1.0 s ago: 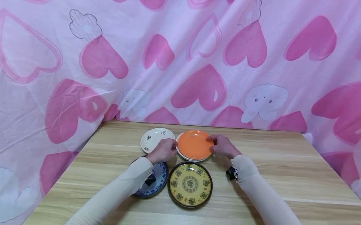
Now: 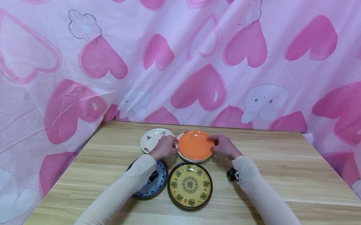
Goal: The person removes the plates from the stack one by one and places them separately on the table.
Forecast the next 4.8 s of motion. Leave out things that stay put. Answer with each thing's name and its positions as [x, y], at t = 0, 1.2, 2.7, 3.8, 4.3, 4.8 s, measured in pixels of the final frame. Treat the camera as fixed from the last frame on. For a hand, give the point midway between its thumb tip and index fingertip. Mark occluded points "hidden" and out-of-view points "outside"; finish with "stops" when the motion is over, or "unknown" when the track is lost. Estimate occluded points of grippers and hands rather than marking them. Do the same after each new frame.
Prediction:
orange plate: [196, 145] [200, 145] [210, 141] [220, 140] [222, 140] [226, 142]
right hand: [210, 146] [215, 143] [226, 140] [235, 138] [238, 139] [241, 140]

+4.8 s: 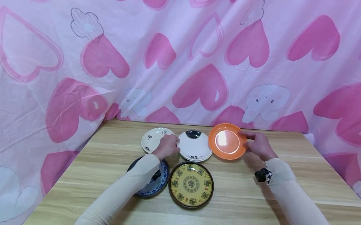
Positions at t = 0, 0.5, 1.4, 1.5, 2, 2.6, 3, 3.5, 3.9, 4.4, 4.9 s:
orange plate: [227, 141] [232, 144] [233, 147] stops
right hand: [242, 139] [246, 141] [248, 145] [248, 145] [248, 147] [248, 148] [247, 149] [247, 149] [247, 149] [244, 146] [229, 141]

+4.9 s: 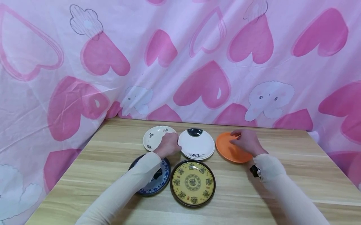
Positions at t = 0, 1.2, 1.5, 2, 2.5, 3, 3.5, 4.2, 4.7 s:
white plate with black patch: [196, 142] [199, 144] [201, 143] [201, 143] [203, 142] [207, 142] [212, 143] [220, 146] [227, 150]
right hand: [232, 139] [215, 143] [215, 143] [216, 143] [218, 140] [224, 138] [228, 138] [236, 140] [242, 143]

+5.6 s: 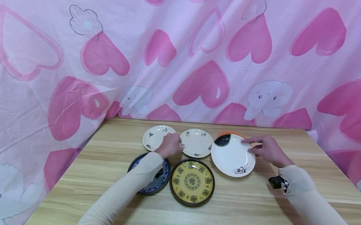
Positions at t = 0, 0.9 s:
white plate with black patch: [233, 155] [241, 170]
right hand: [247, 148] [252, 160]

